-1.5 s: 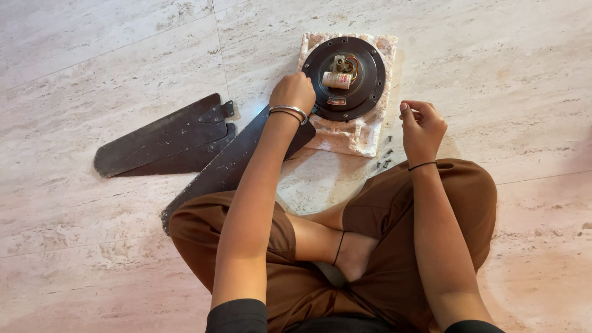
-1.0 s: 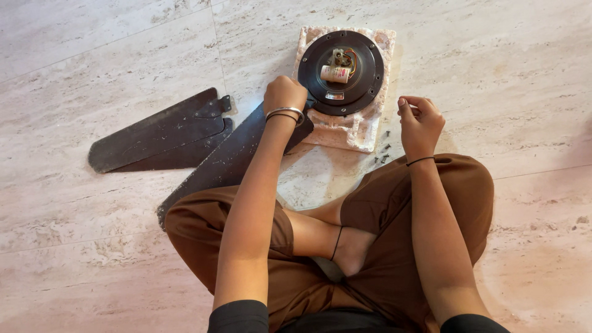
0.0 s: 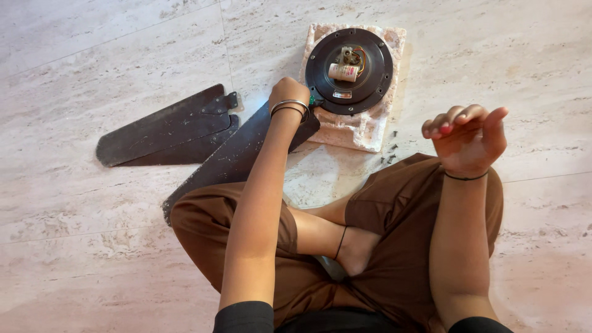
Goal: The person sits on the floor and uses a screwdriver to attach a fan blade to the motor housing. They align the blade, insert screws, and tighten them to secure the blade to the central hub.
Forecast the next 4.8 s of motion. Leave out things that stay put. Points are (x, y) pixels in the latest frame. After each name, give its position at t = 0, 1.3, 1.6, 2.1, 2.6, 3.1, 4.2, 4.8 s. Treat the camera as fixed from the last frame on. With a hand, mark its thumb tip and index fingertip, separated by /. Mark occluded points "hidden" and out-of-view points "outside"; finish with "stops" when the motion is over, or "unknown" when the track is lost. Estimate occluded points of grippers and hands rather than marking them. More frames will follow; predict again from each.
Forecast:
left hand: (297, 88)/(294, 90) (292, 89)/(290, 93) (292, 89)/(290, 94) (300, 81)/(298, 84) (320, 77)/(308, 82) (317, 83)/(318, 86) (311, 94)/(314, 94) (320, 86)/(315, 93)
right hand: (485, 109)/(452, 114) (390, 115)/(394, 113) (390, 116)/(392, 113) (389, 117)/(392, 113) (379, 119)/(382, 113) (364, 119)/(365, 113) (362, 122)/(364, 119) (363, 123)/(364, 118)

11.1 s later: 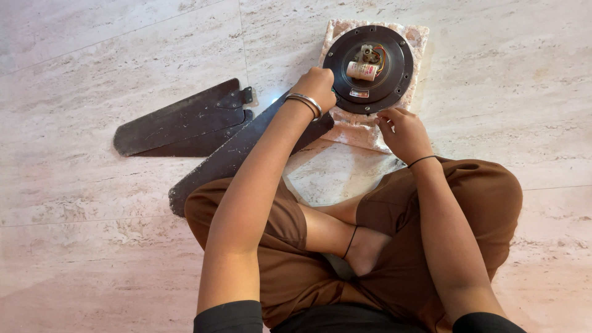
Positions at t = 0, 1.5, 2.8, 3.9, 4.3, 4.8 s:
left hand: (326, 91)/(324, 88) (338, 87)/(339, 83) (325, 92)/(320, 96) (331, 94)/(323, 96) (325, 93)/(322, 92) (322, 91)/(321, 92)

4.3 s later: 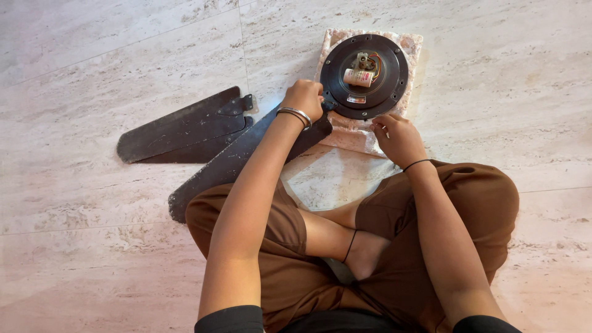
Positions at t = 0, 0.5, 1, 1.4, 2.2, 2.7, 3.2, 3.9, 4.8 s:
green-handled screwdriver: hidden hidden hidden (326, 89) (307, 152) (292, 144) (294, 145) (298, 132) (313, 144)
black fan blade: (240, 157) (240, 157) (240, 157) (240, 157) (240, 157) (242, 139) (250, 146) stops
left hand: (321, 98)/(318, 97) (319, 96)/(318, 97) (322, 92)/(322, 90) (320, 87)/(324, 85) (298, 156)/(302, 156) (282, 149)/(289, 149) (288, 150)/(293, 149) (291, 141)/(295, 138) (305, 149)/(310, 149)
right hand: (373, 125)/(374, 122) (374, 127)/(374, 122) (376, 125)/(376, 120) (376, 124)/(375, 118) (346, 128)/(347, 123) (336, 140)/(338, 139) (373, 126)/(368, 125) (443, 134)/(448, 129) (428, 125)/(425, 121)

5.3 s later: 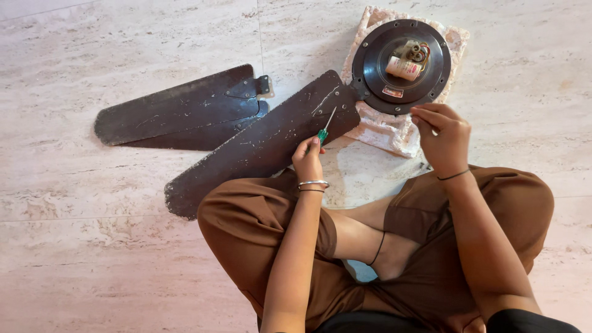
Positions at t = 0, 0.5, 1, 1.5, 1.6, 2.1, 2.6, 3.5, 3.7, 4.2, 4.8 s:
black fan blade: (266, 143) (261, 145) (259, 146) (257, 149) stops
left hand: (317, 139)/(320, 138) (319, 139)/(322, 139) (322, 138)/(326, 138) (321, 138)/(325, 139) (321, 138)/(325, 138) (321, 138)/(326, 139) (322, 139)/(325, 140) (325, 135)/(328, 136) (323, 136)/(327, 137) (324, 133)/(326, 134) (326, 131)/(328, 131)
right hand: (415, 117)/(414, 109) (365, 84)/(358, 83) (364, 81)/(362, 84) (361, 76)/(358, 78) (362, 77)/(357, 79) (360, 74)/(359, 76) (360, 74)/(358, 78) (350, 67)/(349, 71) (354, 73)/(352, 74) (365, 88)/(355, 77) (376, 62)/(367, 59)

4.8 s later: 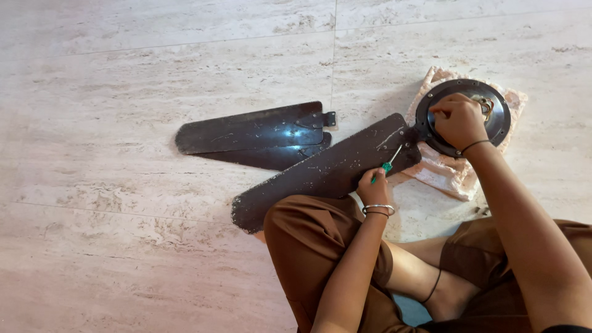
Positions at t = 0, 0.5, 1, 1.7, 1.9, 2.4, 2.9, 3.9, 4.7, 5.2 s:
right hand: (439, 113)/(431, 110) (433, 120)/(427, 121) stops

